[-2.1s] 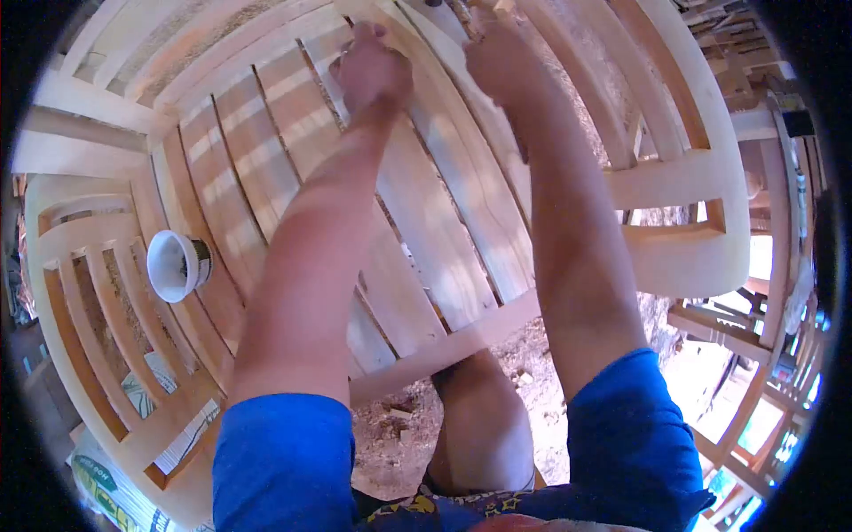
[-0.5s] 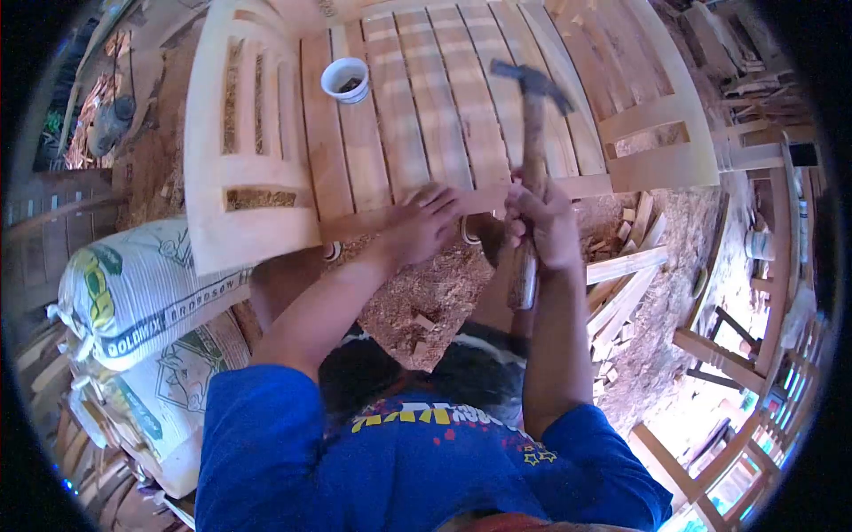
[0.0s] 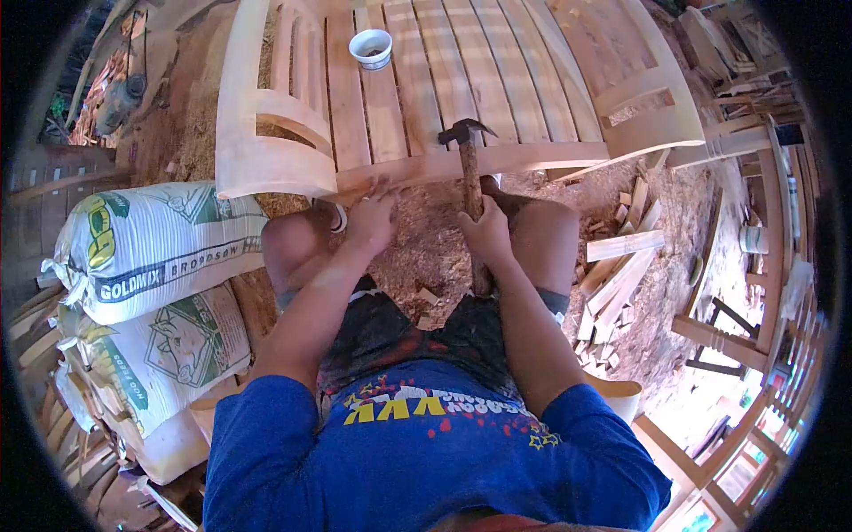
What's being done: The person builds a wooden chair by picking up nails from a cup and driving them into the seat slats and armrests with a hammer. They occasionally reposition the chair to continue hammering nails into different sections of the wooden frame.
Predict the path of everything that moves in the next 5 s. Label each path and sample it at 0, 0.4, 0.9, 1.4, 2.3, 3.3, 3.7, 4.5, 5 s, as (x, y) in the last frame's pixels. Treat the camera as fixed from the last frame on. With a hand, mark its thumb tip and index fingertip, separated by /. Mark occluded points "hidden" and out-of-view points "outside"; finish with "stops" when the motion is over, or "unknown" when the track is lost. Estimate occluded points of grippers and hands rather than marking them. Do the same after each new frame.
claw hammer with wooden handle: (470, 170) (472, 167) (471, 154) (471, 157) (469, 162) (377, 160) (352, 142) (354, 181) (362, 177)
white plastic cup of nails: (371, 49) (371, 49) (380, 68) (412, 75) stops
left hand: (393, 216)/(395, 187) (365, 55)/(359, 52) (374, 72)/(366, 72) (409, 66)/(402, 62) (347, 167)/(343, 164) (343, 170)/(339, 165) (345, 169)/(340, 159) (238, 90)/(214, 87) (242, 80)/(212, 76)
right hand: (466, 214)/(478, 203) (468, 215)/(484, 202) (462, 202)/(477, 197) (458, 206)/(476, 196) (460, 204)/(472, 198) (400, 217)/(410, 196) (382, 200)/(393, 177) (377, 221)/(387, 211) (379, 220)/(392, 213)

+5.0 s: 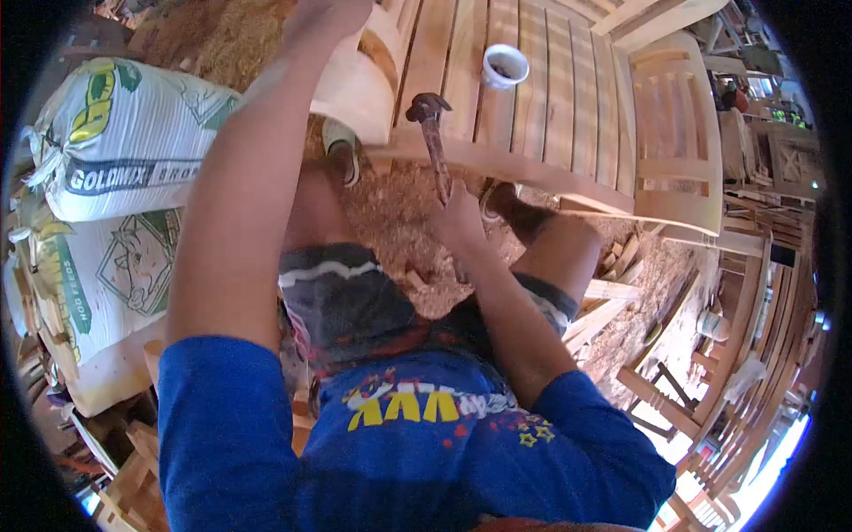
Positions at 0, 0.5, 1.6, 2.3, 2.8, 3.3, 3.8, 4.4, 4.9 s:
claw hammer with wooden handle: (434, 146) (435, 134) (550, 93) (454, 150) (448, 178) (448, 169) (446, 175) (481, 193) (507, 226)
white plastic cup of nails: (505, 66) (505, 66) (505, 66) (505, 66) (505, 66) (503, 71) (531, 89) stops
left hand: outside outside outside outside (438, 34)/(436, 17) (502, 72)/(494, 63) (540, 77)/(536, 72) (463, 96)/(461, 99) (432, 145)/(432, 143)
right hand: (436, 196)/(450, 194) (442, 189)/(454, 182) (484, 157)/(499, 153) (454, 200)/(466, 184) (456, 235)/(466, 224) (459, 221)/(462, 213) (448, 215)/(457, 207) (467, 242)/(472, 240) (485, 271)/(491, 267)

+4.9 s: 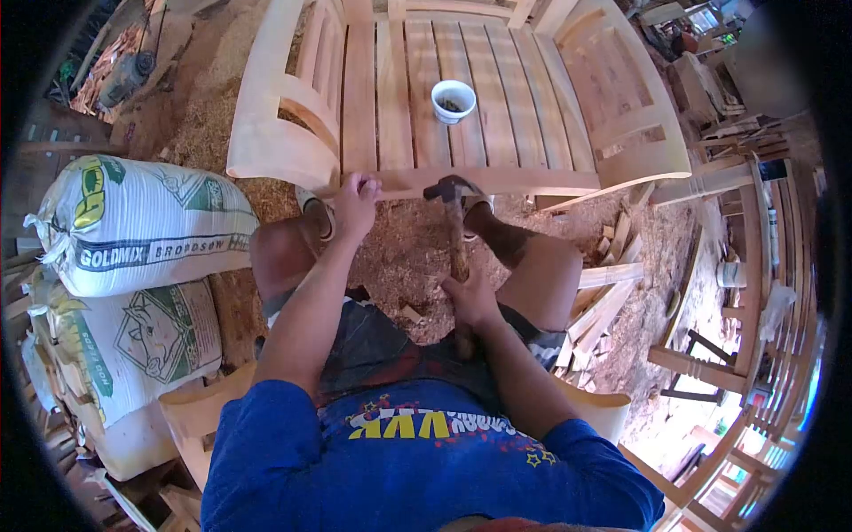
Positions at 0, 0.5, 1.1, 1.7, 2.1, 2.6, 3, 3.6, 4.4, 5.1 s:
claw hammer with wooden handle: (455, 233) (448, 202) (419, 159) (405, 176) (468, 150) (487, 138) (391, 138) (441, 133) (410, 156) (501, 159)
small metal nail: (373, 185) (379, 164) (382, 162) (382, 165) (366, 177) hidden hidden hidden hidden hidden
left hand: (372, 180)/(373, 178) (380, 162)/(378, 159) (383, 162)/(381, 159) (379, 165)/(380, 158) (367, 177)/(365, 173) (364, 223)/(368, 215) (366, 237)/(369, 233) (392, 254)/(399, 251) (392, 255)/(400, 244) (397, 247)/(403, 242)
right hand: (443, 280)/(453, 276) (440, 265)/(453, 264) (415, 226)/(433, 228) (413, 225)/(431, 224) (418, 212)/(431, 209) (408, 190)/(418, 187) (401, 202)/(417, 201) (390, 192)/(400, 194) (414, 212)/(425, 210) (439, 209)/(445, 209)

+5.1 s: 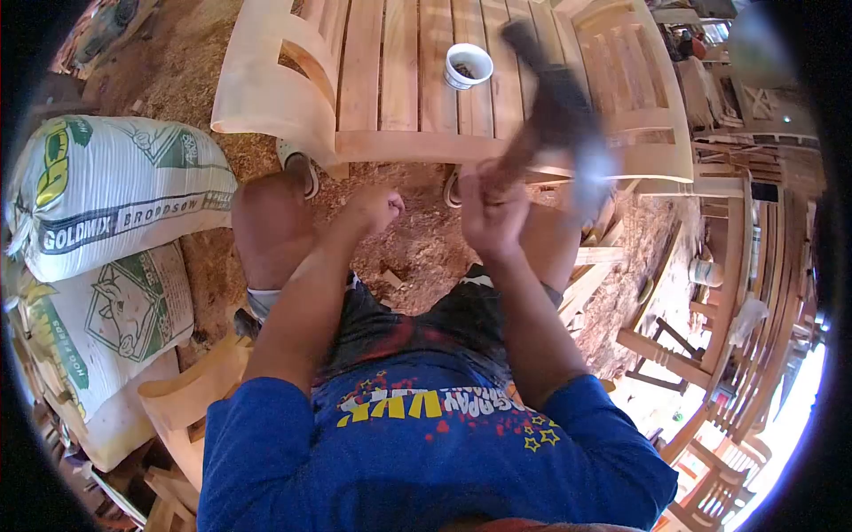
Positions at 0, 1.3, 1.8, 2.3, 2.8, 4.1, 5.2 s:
claw hammer with wooden handle: (528, 140) (469, 153) (496, 161) (471, 148) (539, 150) (497, 112) (524, 120)
small metal nail: hidden (409, 143) (431, 122) (429, 126) hidden hidden hidden
left hand: (393, 215)/(400, 210) (411, 144)/(410, 138) (433, 121)/(431, 117) (429, 122)/(428, 116) (390, 128)/(378, 108) (384, 127)/(372, 110) (381, 129)/(372, 105)
right hand: (455, 183)/(461, 184) (454, 211)/(463, 209) (478, 221)/(485, 222) (461, 199)/(475, 206) (481, 185)/(489, 178) (472, 181)/(479, 174) (493, 185)/(502, 182)

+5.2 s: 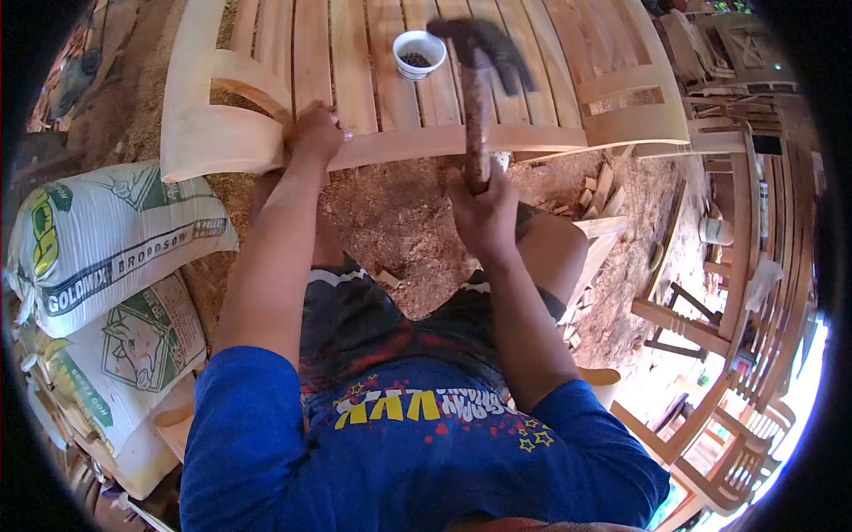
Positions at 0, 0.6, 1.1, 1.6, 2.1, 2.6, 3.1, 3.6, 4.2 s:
claw hammer with wooden handle: (477, 104) (448, 164) (436, 157) (450, 144) (479, 156) (479, 154) (486, 157) (489, 150) (478, 122)
white plastic cup of nails: (418, 55) (418, 55) (400, 60) (378, 54) (369, 53) stops
left hand: (343, 136)/(330, 112) (362, 104)/(351, 89) (393, 52)/(387, 49) (385, 31)/(377, 29) (415, 106)/(415, 104) (431, 103)/(429, 98) (431, 110)/(430, 109) stops
right hand: (453, 181)/(464, 175) (452, 214)/(460, 207) (441, 210)/(447, 207) (447, 200)/(455, 203) (466, 207)/(475, 210) (465, 212)/(473, 215) (471, 219)/(478, 220) (473, 212)/(479, 211) (474, 185)/(486, 190)

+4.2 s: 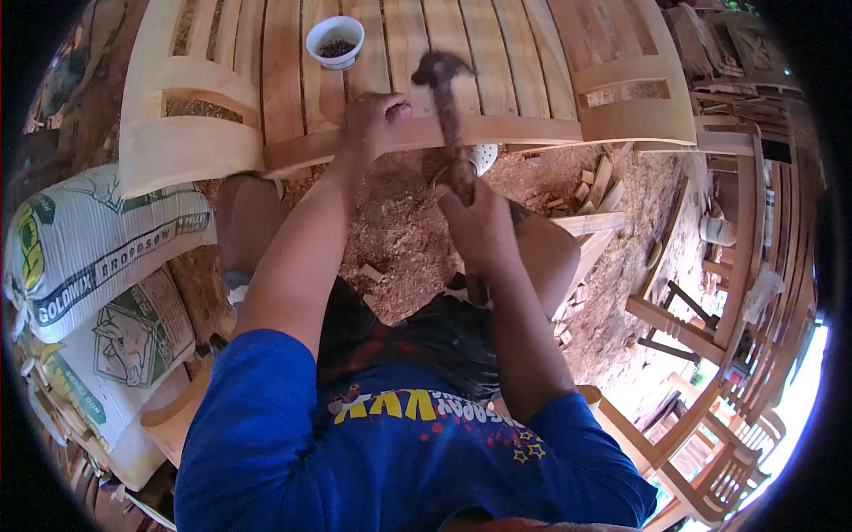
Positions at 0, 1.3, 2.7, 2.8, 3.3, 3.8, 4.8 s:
claw hammer with wooden handle: (449, 117) (653, 152) (452, 143) (473, 134) (447, 144) (426, 142) (425, 138)
left hand: (405, 109)/(401, 104) (358, 155)/(338, 104) (359, 154)/(338, 105) (356, 156)/(338, 107) (353, 151)/(338, 108) (314, 46)/(310, 43) (372, 122)/(371, 115)
right hand: (441, 190)/(457, 194) (547, 139)/(542, 150) (454, 192)/(463, 194) (457, 193)/(469, 193) (444, 199)/(454, 196) (426, 203)/(433, 201) (425, 199)/(431, 199)

